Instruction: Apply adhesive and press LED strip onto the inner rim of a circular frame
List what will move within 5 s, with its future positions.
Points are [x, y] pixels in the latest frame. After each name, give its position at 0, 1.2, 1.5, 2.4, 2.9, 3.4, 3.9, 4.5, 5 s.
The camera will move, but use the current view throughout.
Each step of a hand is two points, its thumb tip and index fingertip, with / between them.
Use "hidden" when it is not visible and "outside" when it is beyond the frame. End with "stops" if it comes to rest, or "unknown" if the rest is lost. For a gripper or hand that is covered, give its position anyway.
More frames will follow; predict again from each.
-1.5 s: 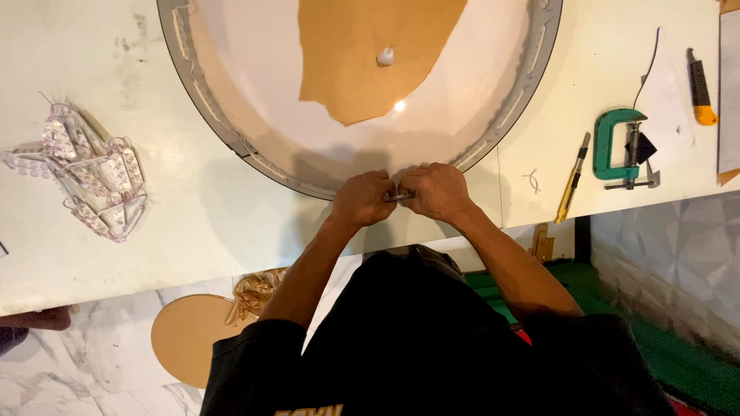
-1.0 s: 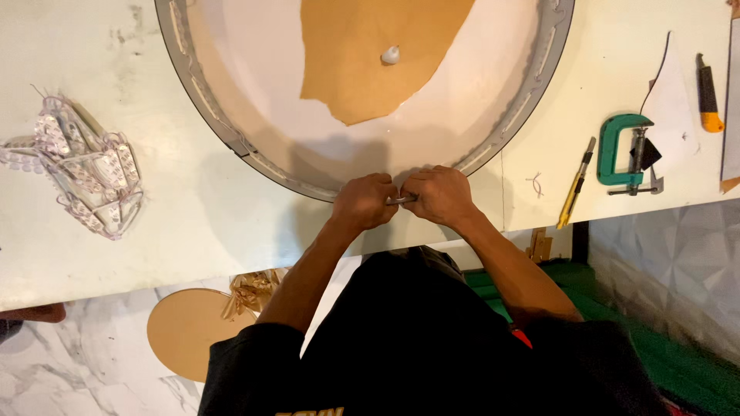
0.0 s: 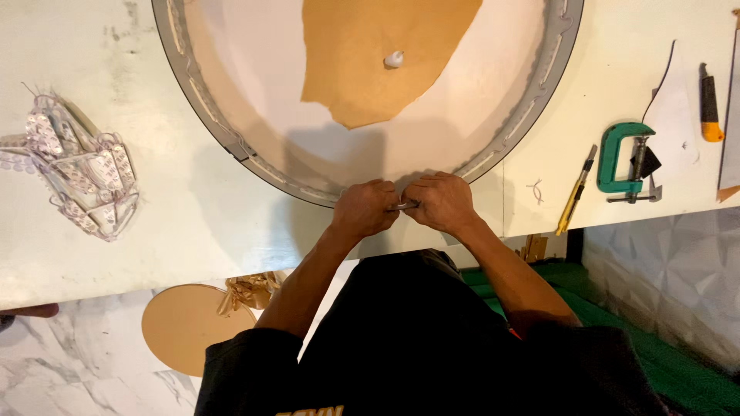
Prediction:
white LED module strip: [402, 205] [402, 204] [402, 203] [377, 202] [351, 198] [349, 199] stops
left hand: [393, 206]/[388, 210] [391, 206]/[385, 208] [396, 208]/[391, 200] [344, 210]/[350, 192] [335, 204]/[344, 196] [336, 208]/[342, 203] [338, 210]/[342, 206] [340, 212]/[344, 205] [335, 207]/[336, 196]
right hand: [406, 200]/[417, 205] [407, 203]/[417, 203] [406, 204]/[412, 197] [392, 176]/[380, 165] [361, 190]/[352, 184] [353, 197]/[347, 187] [359, 198]/[345, 185] [356, 194]/[352, 187] [349, 198]/[345, 186]

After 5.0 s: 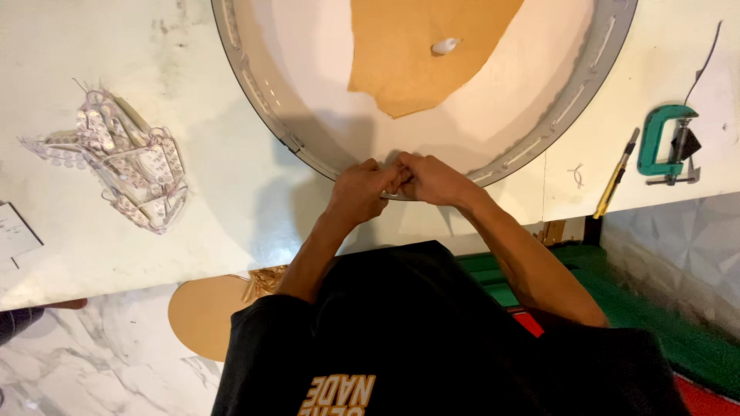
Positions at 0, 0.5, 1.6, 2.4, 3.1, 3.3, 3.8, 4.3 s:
small white glue bottle: [444, 46] [444, 46] [444, 46] [444, 46] [448, 53] [447, 90] [455, 160] [427, 167]
right hand: [400, 189]/[394, 177] [401, 187]/[394, 177] [399, 184]/[392, 176] [405, 186]/[397, 174] [436, 58]/[442, 42] [442, 94]/[437, 93] [456, 162]/[450, 154] [430, 170]/[424, 161]

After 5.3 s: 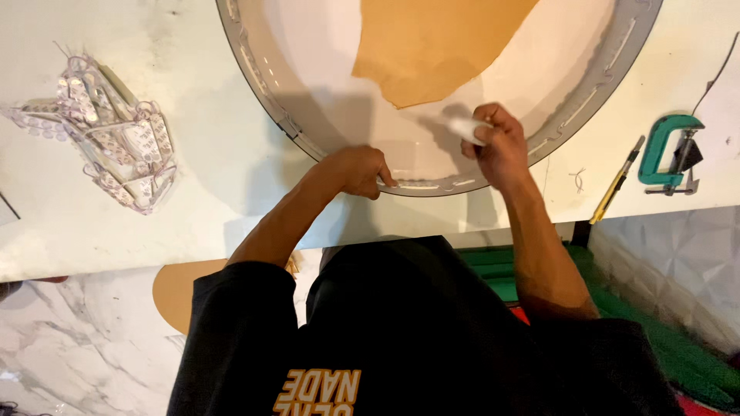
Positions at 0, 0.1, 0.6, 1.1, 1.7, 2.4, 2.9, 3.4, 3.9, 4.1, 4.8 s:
small white glue bottle: [467, 129] [468, 103] [438, 57] stops
left hand: [372, 197]/[389, 189] [371, 196]/[389, 188] [369, 191]/[392, 186] [373, 193]/[391, 185] [373, 198]/[391, 191] [375, 192]/[390, 188] [379, 183]/[386, 179] [365, 180]/[383, 175] [369, 185]/[390, 182] stops
right hand: [477, 131]/[475, 120] [470, 118]/[478, 103] [430, 63]/[427, 49] [425, 145]/[419, 132] [404, 196]/[401, 186] [403, 195]/[399, 188] [402, 190]/[393, 177] [398, 194]/[397, 168] [406, 198]/[401, 172] [411, 200]/[403, 177] [416, 201]/[406, 181]

